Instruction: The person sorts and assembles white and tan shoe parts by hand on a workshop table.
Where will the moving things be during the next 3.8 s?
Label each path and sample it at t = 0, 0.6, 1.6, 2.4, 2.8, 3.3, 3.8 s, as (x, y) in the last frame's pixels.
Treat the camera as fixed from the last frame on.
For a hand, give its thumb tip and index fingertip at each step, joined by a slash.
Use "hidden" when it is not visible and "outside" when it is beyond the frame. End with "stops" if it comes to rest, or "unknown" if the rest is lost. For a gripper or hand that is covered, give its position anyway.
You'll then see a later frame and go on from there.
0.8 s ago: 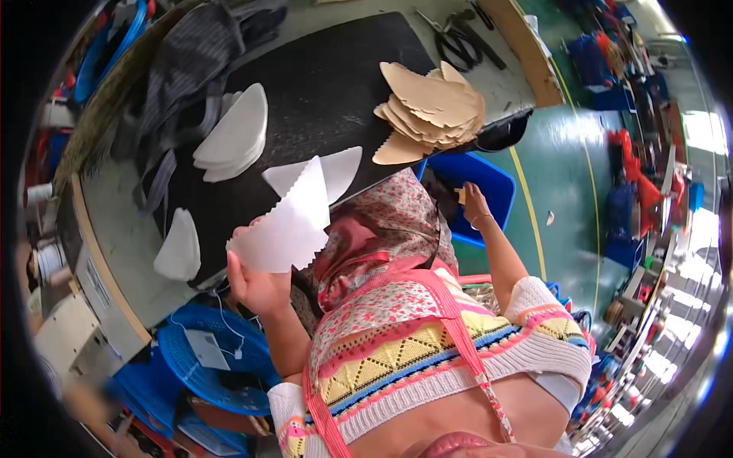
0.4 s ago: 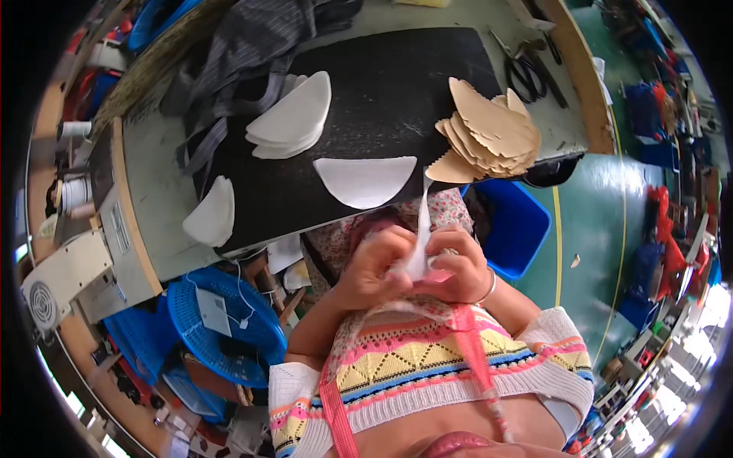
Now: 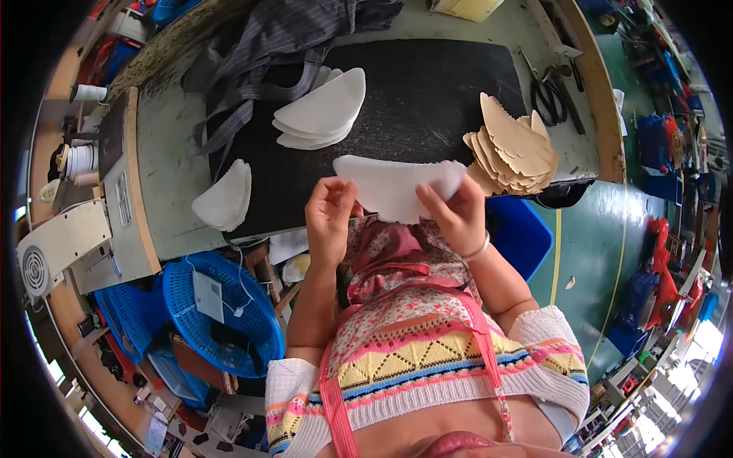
white serrated-edge shoe piece: (399, 187) (386, 186) (368, 183) stops
tan-backed white shoe piece: (514, 137) (514, 137) (531, 141) (532, 150) (565, 151) (552, 169) (613, 184)
left hand: (359, 190)/(356, 186) (358, 181)/(351, 185) (350, 199)/(332, 219) (501, 154)/(513, 135) (487, 136)/(492, 126) (507, 180)/(512, 120) (504, 190)/(511, 161)
right hand: (419, 190)/(427, 188) (410, 185)/(428, 190) (502, 110)/(503, 115) (509, 159)/(506, 161) (579, 190)/(573, 181) (572, 200)/(568, 196) (610, 220)/(605, 214)

